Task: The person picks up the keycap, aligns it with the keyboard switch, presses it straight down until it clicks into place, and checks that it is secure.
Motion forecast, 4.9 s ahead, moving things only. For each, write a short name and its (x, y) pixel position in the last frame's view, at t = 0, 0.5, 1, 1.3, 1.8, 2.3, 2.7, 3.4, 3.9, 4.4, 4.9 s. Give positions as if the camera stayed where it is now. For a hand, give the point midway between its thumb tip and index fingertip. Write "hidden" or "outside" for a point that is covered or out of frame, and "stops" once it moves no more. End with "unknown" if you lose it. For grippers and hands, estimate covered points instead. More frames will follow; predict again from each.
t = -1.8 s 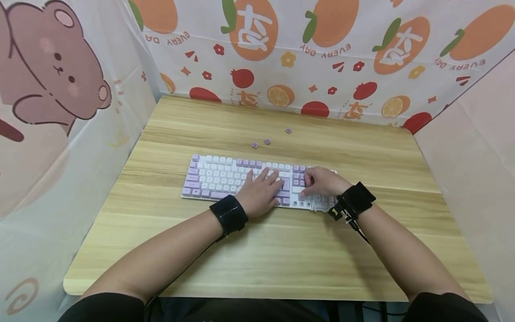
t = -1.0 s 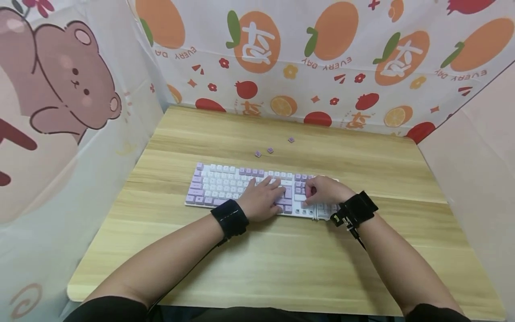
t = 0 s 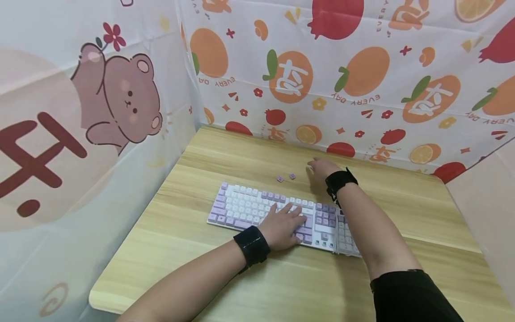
small purple keycap: hidden hidden hidden (306, 184) (314, 205) (315, 208) (320, 217) (325, 233) (325, 233) (324, 233) hidden
left hand: (291, 230) (292, 229) (292, 228) (293, 228) (296, 221) (301, 200) (305, 207) (315, 226) stops
right hand: (297, 168) (302, 179) (291, 178) (287, 184) (298, 201) (301, 207) (302, 216) (312, 235) (309, 236) (309, 229) (309, 235)

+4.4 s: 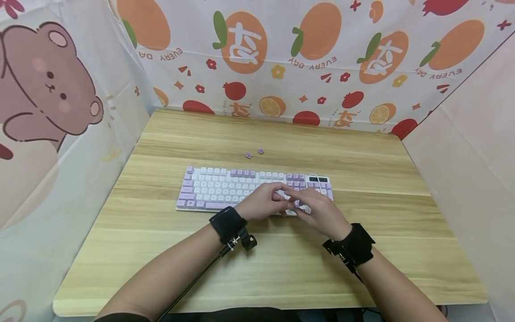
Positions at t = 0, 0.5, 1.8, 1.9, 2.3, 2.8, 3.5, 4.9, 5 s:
small purple keycap: (261, 151) (261, 151) (261, 151) (261, 151) (261, 151) (261, 151) hidden (286, 170) (286, 173)
left hand: (281, 200) (280, 200) (256, 189) stops
right hand: (276, 203) (277, 209) (276, 211) (276, 211) (276, 211) (269, 198) (245, 162) (270, 170) (272, 175)

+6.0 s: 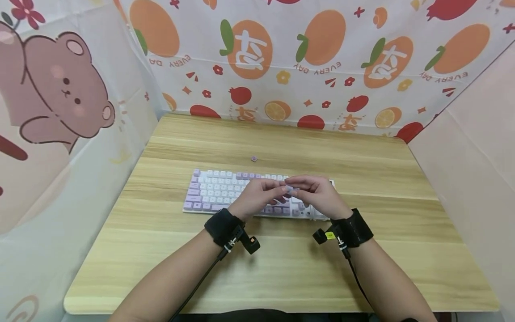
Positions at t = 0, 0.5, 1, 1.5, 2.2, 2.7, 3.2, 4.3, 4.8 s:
small purple keycap: (289, 190) (292, 193) (297, 197) (305, 211) (302, 211) stops
left hand: (275, 192) (281, 194) (284, 199) (266, 192) (266, 193) unknown
right hand: (276, 187) (281, 195) (287, 199) (292, 217) (288, 213) (288, 215) (289, 216) (266, 181) (234, 167)

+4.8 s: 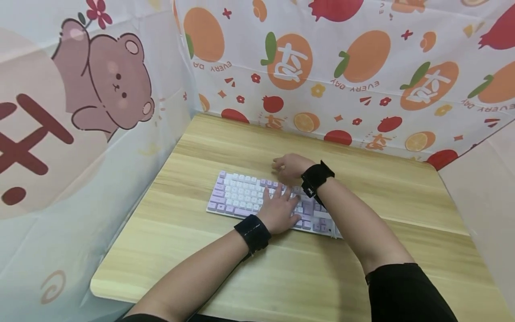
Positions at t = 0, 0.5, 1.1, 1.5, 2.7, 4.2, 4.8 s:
small purple keycap: hidden hidden (311, 177) (315, 192) (327, 211) (334, 224) (333, 225)
left hand: (287, 207) (288, 207) (288, 206) (291, 196) (314, 209) (307, 225) (293, 196)
right hand: (262, 173) (286, 176) (293, 175) (298, 189) (312, 212) (319, 224) (320, 225)

